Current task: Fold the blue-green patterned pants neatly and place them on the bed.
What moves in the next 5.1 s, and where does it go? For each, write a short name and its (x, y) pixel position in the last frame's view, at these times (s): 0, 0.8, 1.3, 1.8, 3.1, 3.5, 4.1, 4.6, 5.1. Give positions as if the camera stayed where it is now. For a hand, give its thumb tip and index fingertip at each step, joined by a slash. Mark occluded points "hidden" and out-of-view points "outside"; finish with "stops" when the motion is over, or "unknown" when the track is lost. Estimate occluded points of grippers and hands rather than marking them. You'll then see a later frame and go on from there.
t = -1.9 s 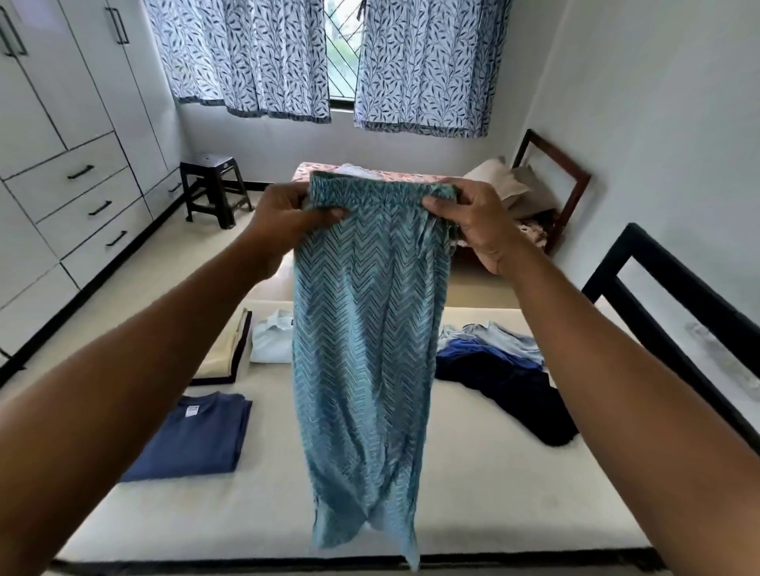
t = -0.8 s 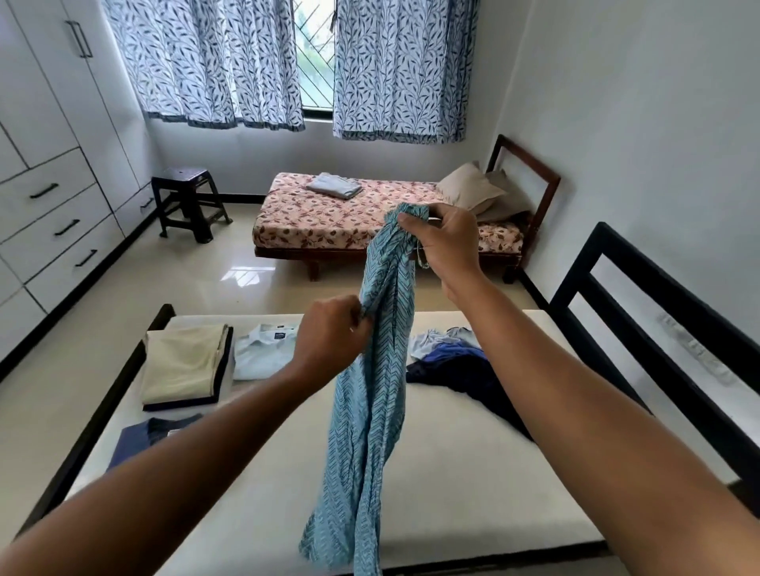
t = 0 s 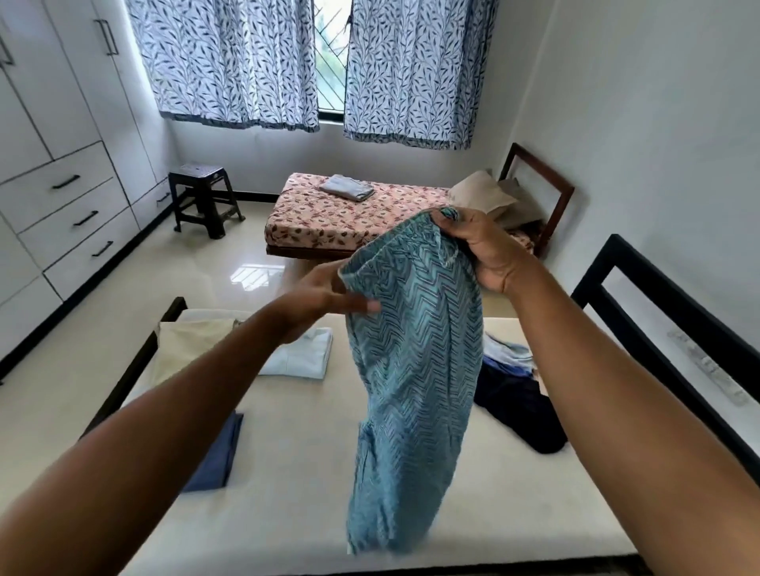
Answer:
blue-green zigzag patterned pants: (416, 368) (428, 343) (421, 312) (439, 324) (382, 347) (320, 377) (328, 393) (348, 351) (382, 319)
left hand: (375, 307)/(377, 278) (355, 365)/(357, 376) (356, 340)/(352, 334) (381, 353)/(381, 362) (301, 286)/(319, 302) (264, 293)/(285, 299) (262, 310)/(267, 297) (297, 294)/(294, 289) (326, 269)/(330, 265)
right hand: (429, 223)/(418, 230) (453, 171)/(438, 178) (477, 151)/(457, 157) (481, 155)/(460, 162) (510, 140)/(486, 149) (412, 298)/(374, 317) (389, 309)/(400, 299) (420, 314)/(419, 302) (418, 271)/(428, 272)

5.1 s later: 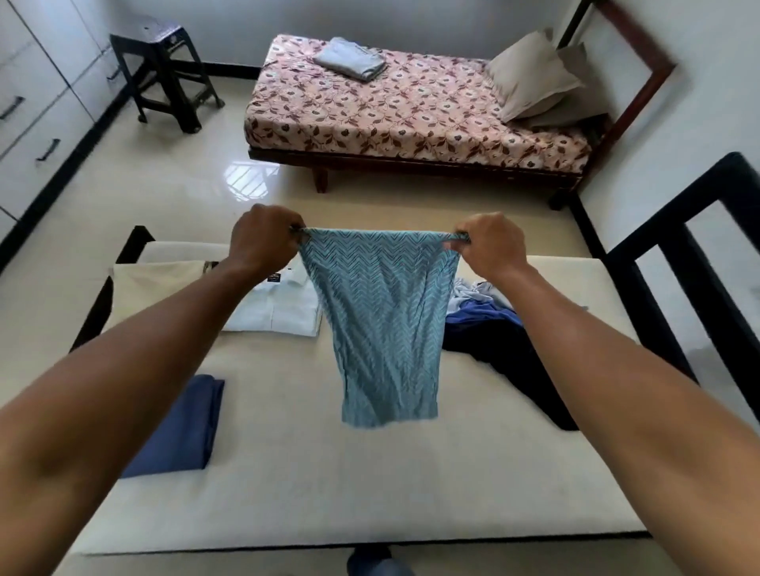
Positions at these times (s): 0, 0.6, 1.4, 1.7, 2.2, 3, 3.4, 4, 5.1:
blue-green zigzag patterned pants: (384, 318) (381, 365) (375, 477) (375, 459) (377, 453) (318, 443) (290, 430) (178, 273) (174, 310)
left hand: (296, 237)/(303, 229) (292, 406)/(297, 399) (300, 484)/(304, 479) (323, 410)/(325, 407) (352, 439)/(345, 447) (259, 442)/(262, 434) (215, 418)/(218, 409) (88, 279)/(90, 279) (114, 345)/(102, 332)
right hand: (445, 241)/(459, 242) (446, 409)/(447, 403) (431, 510)/(432, 502) (426, 429)/(428, 422) (405, 432)/(424, 433) (337, 422)/(336, 415) (298, 400)/(298, 393) (167, 267)/(171, 265) (182, 335)/(203, 320)

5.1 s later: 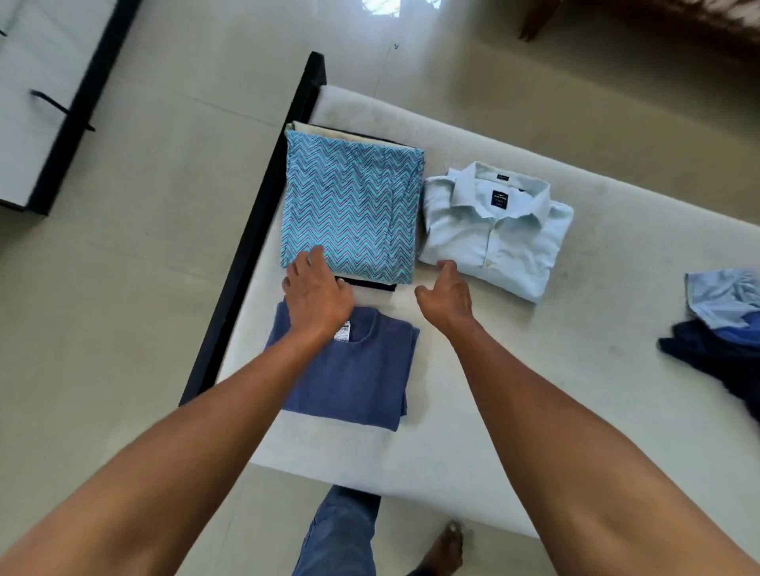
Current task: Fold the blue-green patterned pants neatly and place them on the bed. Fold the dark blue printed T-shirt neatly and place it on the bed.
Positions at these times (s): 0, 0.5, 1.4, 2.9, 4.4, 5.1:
dark blue printed T-shirt: (722, 362) (722, 362) (722, 362) (736, 400) outside (706, 418)
left hand: (339, 284)/(318, 255) (539, 451)/(521, 406) outside outside unknown
right hand: (420, 287)/(441, 267) (582, 459)/(608, 414) outside outside unknown

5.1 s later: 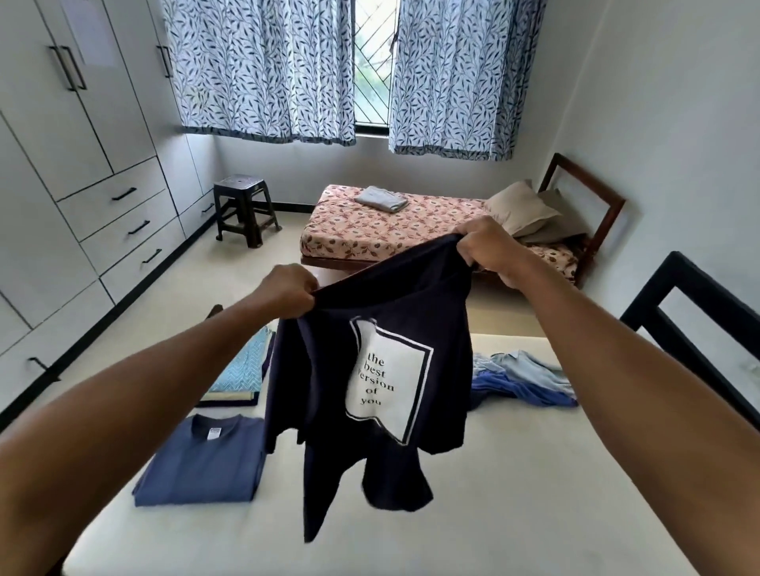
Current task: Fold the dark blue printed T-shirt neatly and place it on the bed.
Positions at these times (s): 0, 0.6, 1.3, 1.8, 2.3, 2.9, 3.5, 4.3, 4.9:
dark blue printed T-shirt: (374, 374) (410, 390) (371, 403) (358, 374) (394, 352) (413, 352) (402, 344) (377, 381) (393, 397)
left hand: (299, 299)/(311, 299) (355, 302)/(348, 312) (404, 258)/(404, 274) (355, 248)/(351, 249) (346, 320)/(342, 315) (323, 355)/(317, 361) (311, 271)/(300, 271) (355, 242)/(355, 250) (410, 283)/(392, 305)
right hand: (471, 264)/(463, 261) (483, 261)/(480, 258) (380, 312)/(393, 288) (376, 260)/(372, 263) (396, 209)/(389, 207) (457, 196)/(452, 199) (511, 231)/(509, 231) (457, 289)/(450, 292) (454, 344)/(448, 341)

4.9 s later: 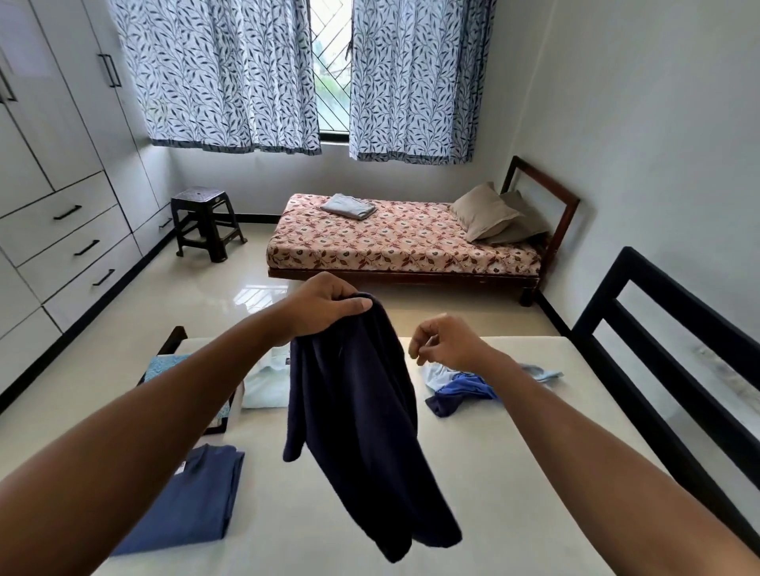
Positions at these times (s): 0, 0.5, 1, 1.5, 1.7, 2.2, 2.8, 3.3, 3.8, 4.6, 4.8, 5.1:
dark blue printed T-shirt: (360, 422) (314, 419) (348, 403) (329, 409) (325, 412) (333, 405) (326, 413) (327, 410) (363, 439) (321, 490) (320, 523) outside
left hand: (370, 301)/(353, 326) (357, 306)/(328, 327) (313, 292)/(302, 312) (311, 298)/(303, 317) (303, 299)/(287, 320) (307, 304)/(294, 325) (304, 313)/(278, 329) (297, 307)/(272, 325) (246, 351)/(242, 356) (259, 422)/(250, 432) (254, 445)/(250, 459) (301, 517)/(307, 534)
right hand: (422, 359)/(415, 356) (388, 355)/(386, 353) (390, 349)/(389, 341) (427, 359)/(437, 351) (418, 361)/(437, 350) (419, 369)/(430, 339) (411, 357)/(416, 353) (401, 349)/(432, 334) (484, 313)/(484, 320) (420, 425)/(416, 426) (420, 445)/(415, 450) (442, 507)/(441, 520)

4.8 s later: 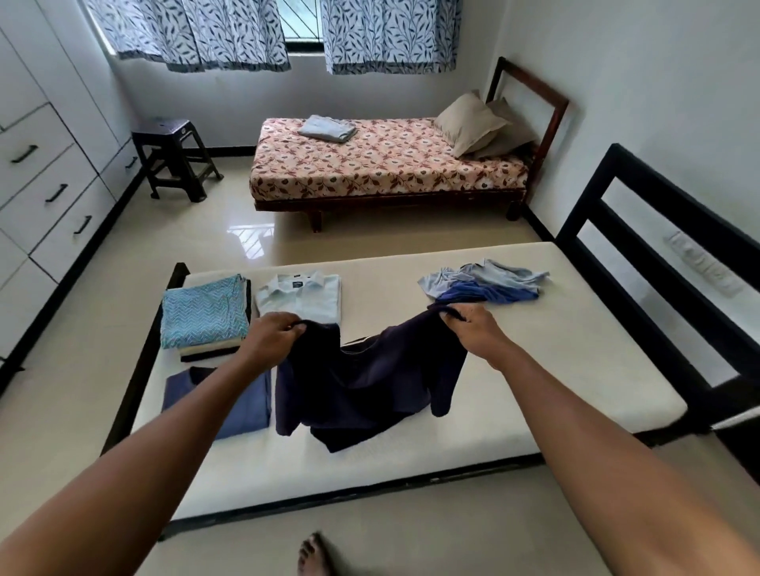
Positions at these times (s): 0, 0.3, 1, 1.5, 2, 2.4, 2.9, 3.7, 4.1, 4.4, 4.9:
dark blue printed T-shirt: (366, 380) (420, 429) (411, 383) (393, 351) (398, 372) (401, 379) (402, 382) (405, 377) (409, 372) (406, 366) (399, 372)
left hand: (300, 329)/(298, 339) (357, 366)/(365, 376) (307, 286)/(306, 286) (324, 301)/(325, 305) (378, 330)/(377, 322) (418, 359)/(414, 347) (417, 359)/(413, 349) (435, 332)/(434, 312) (436, 334)/(433, 313) (422, 327)/(424, 320) (407, 339)/(405, 347)
right hand: (442, 314)/(438, 320) (468, 349)/(467, 362) (491, 287)/(498, 298) (446, 292)/(449, 297) (458, 325)/(458, 316) (466, 336)/(467, 340) (506, 342)/(503, 348) (496, 319)/(498, 323) (492, 327)/(496, 329) (483, 323)/(489, 324) (450, 338)/(448, 336)

